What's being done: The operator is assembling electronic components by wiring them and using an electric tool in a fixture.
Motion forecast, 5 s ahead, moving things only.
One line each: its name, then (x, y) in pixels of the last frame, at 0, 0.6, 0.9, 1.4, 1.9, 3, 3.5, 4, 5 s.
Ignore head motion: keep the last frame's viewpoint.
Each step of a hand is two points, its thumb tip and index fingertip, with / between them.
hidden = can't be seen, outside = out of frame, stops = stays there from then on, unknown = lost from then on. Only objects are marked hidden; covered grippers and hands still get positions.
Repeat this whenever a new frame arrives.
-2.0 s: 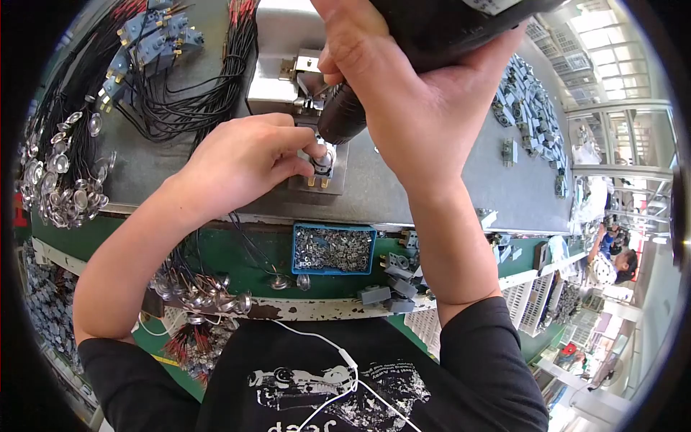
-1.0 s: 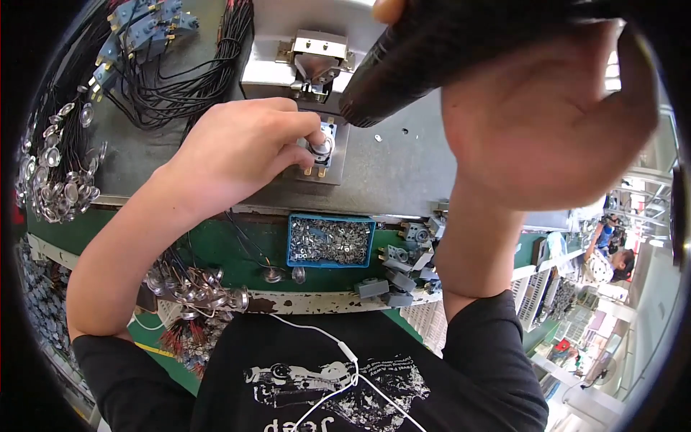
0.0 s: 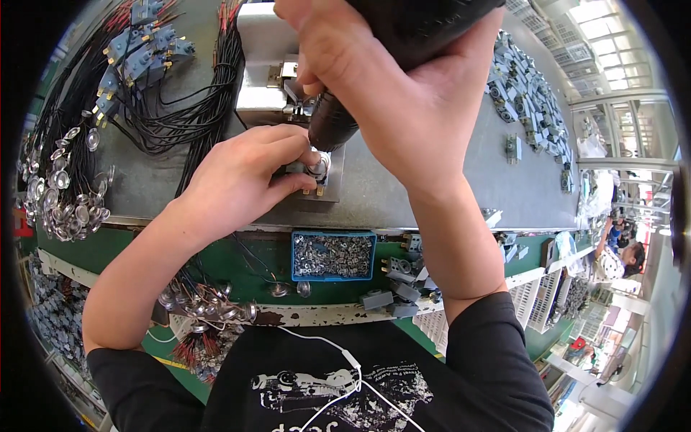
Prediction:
black electric screwdriver: (405, 32) (339, 62) (379, 48) (426, 33) (458, 29) (483, 58) (496, 123) (502, 88) (500, 92)
left hand: (306, 182)/(302, 159) (308, 181)/(300, 158) (303, 179)/(295, 156) (308, 185)/(302, 161) (317, 273)/(321, 268) (290, 178)/(295, 166) (307, 185)/(304, 177) (313, 180)/(313, 152) (315, 182)/(317, 151)
right hand: (270, 33)/outside outside outside/(283, 5) (274, 47)/outside outside outside (458, 21)/(541, 3) (428, 43)/(571, 6) (385, 88)/(500, 9)

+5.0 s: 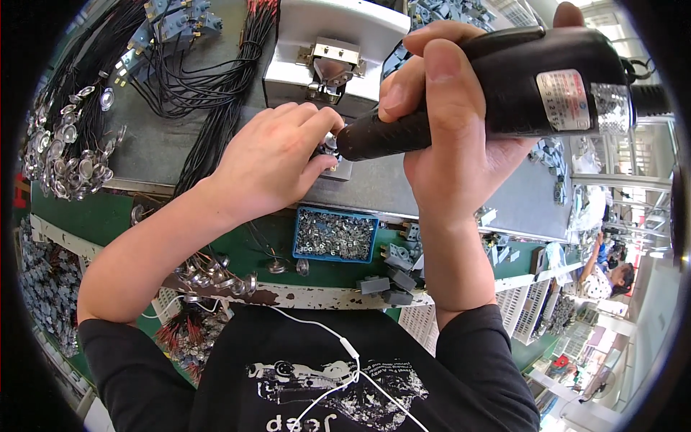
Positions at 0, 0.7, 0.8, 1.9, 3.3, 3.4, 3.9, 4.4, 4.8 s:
black electric screwdriver: (502, 92) (484, 70) (484, 74) (490, 46) stops
blue-grey thermostat with metal disc and black lead: (329, 148) (325, 155) (324, 156) hidden (109, 81) stops
blue-grey thermostat housing: hidden hidden hidden (466, 191) (335, 138) stops
metal sensor disc with black lead: hidden hidden hidden hidden (279, 266) (279, 267) (321, 230) (376, 181) (413, 150)
left hand: (326, 160)/(333, 130) (325, 165)/(327, 132) (325, 167)/(328, 134) (155, 3)/outside (148, 107)/(154, 124) (157, 120)/(153, 135) (233, 184)/(251, 169) (275, 169)/(293, 155) (314, 167)/(328, 151)
right hand: (420, 59)/(506, 16) (323, 34)/(355, 1) (317, 33)/outside (470, 207)/(468, 173) (269, 238)/(274, 217) (257, 245)/(266, 233) (276, 289)/(254, 224) (359, 193)/(339, 165) (399, 159)/(409, 127)

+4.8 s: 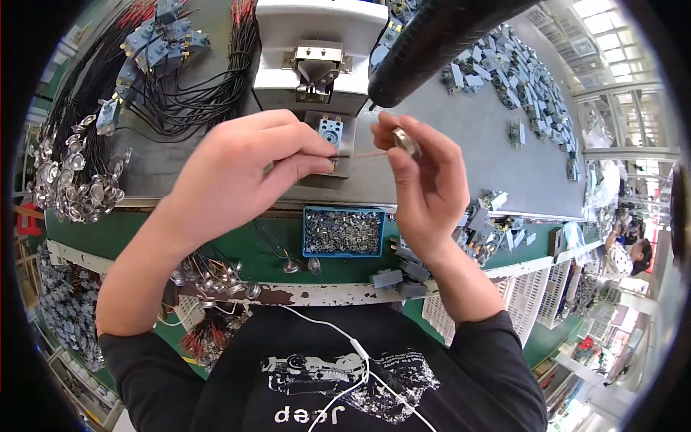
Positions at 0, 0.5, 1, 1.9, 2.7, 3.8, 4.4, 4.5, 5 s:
black electric screwdriver: (448, 27) (448, 27) (448, 27) (448, 27) (454, 19) (450, 9) (418, 10) (414, 10) (394, 22)
metal sensor disc with black lead: (405, 143) (363, 176) (353, 186) (331, 144) (330, 134) (330, 133) (323, 131) (320, 133) (322, 140)
left hand: (311, 169)/(322, 152) (297, 183)/(315, 173) (298, 187)/(325, 182) (310, 173)/(315, 148) (321, 157)/(313, 143) (326, 161)/(319, 143) (323, 157)/(317, 139) stops
right hand: (394, 152)/(399, 120) (354, 193)/(346, 149) (354, 203)/(335, 170) (359, 166)/(358, 120) outside outside (303, 19)/outside (308, 5)/outside (297, 13)/outside

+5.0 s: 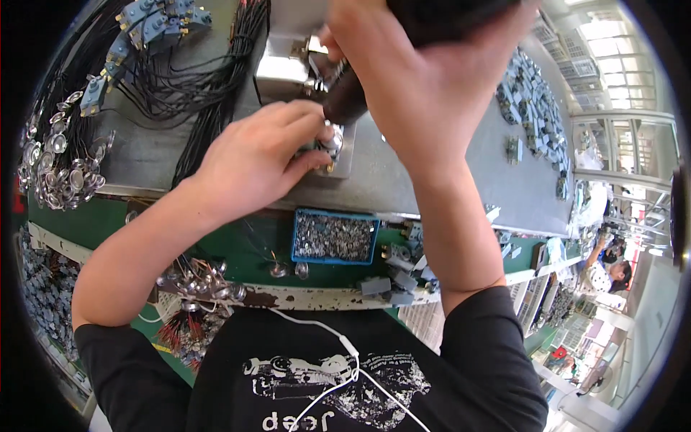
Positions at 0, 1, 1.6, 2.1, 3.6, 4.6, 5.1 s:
black electric screwdriver: (421, 22) outside (495, 52) (526, 96) (477, 57) (496, 32) (496, 32)
blue-grey thermostat housing: (330, 144) (325, 131) (332, 141) (339, 147) (318, 152) (335, 158) (108, 33)
metal sensor disc with black lead: (333, 141) (326, 128) (333, 144) (340, 149) hidden (330, 169) hidden
left hand: (317, 158)/(315, 135) (315, 254)/(327, 246) (317, 163)/(316, 154) (322, 161)/(318, 139) (324, 162)/(322, 128) (294, 190)/(321, 154) (99, 63)/(111, 39)

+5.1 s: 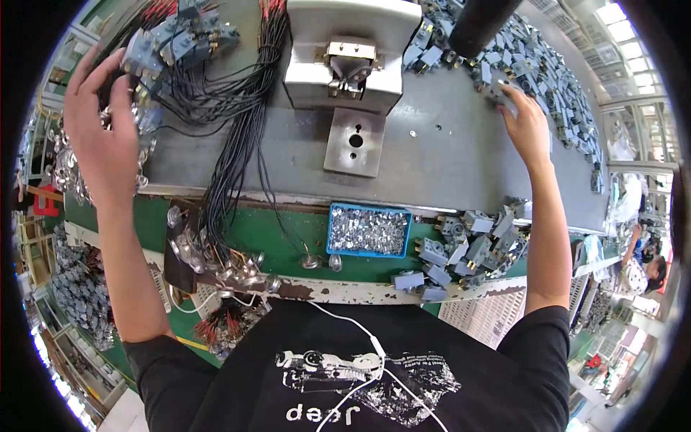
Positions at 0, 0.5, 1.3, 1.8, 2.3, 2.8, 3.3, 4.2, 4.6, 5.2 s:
blue-grey thermostat housing: (501, 93) (352, 129) (355, 139) stops
metal sensor disc with black lead: (335, 262) (414, 235) hidden hidden (391, 198) (385, 176) (385, 197) (397, 190) (365, 220) (359, 145)
left hand: (135, 80)/(143, 58) (284, 227)/(290, 217) (311, 218)/(322, 209) (308, 207)/(330, 203) (313, 198)/(346, 192) (319, 189)/(322, 180) (310, 190)/(335, 182) (327, 182)/(356, 178) (329, 237)/(340, 237) (342, 159)/(351, 140)
right hand: (503, 111)/(503, 84) (358, 168)/(347, 130) (395, 247)/(385, 194) (385, 227)/(371, 200) (383, 216)/(361, 196) (387, 183)/(361, 157) (380, 190)/(371, 186) (396, 200)/(380, 165) (361, 229)/(359, 224) (552, 86)/(571, 44)

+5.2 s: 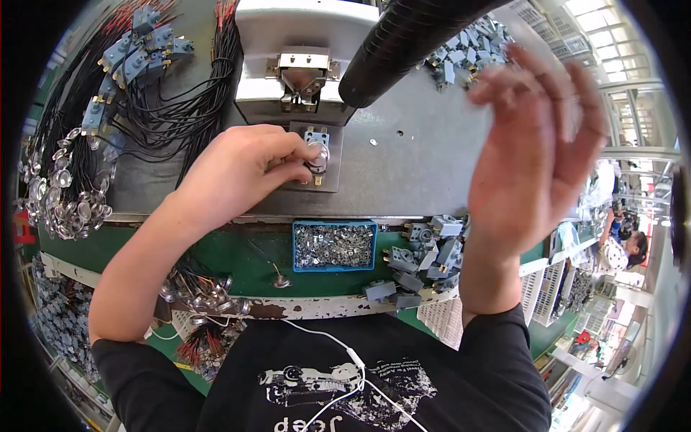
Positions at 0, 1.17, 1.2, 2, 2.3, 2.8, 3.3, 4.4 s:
black electric screwdriver: (416, 27) (320, 9) (326, 13) (421, 15) (422, 18) (429, 23) (431, 66) outside
left hand: (301, 173)/(309, 152) (302, 172)/(305, 155) (301, 171)/(305, 155) (297, 172)/(307, 152) (303, 170)/(306, 156) (303, 174)/(307, 157) (306, 180)/(312, 162) (328, 267)/(332, 259)

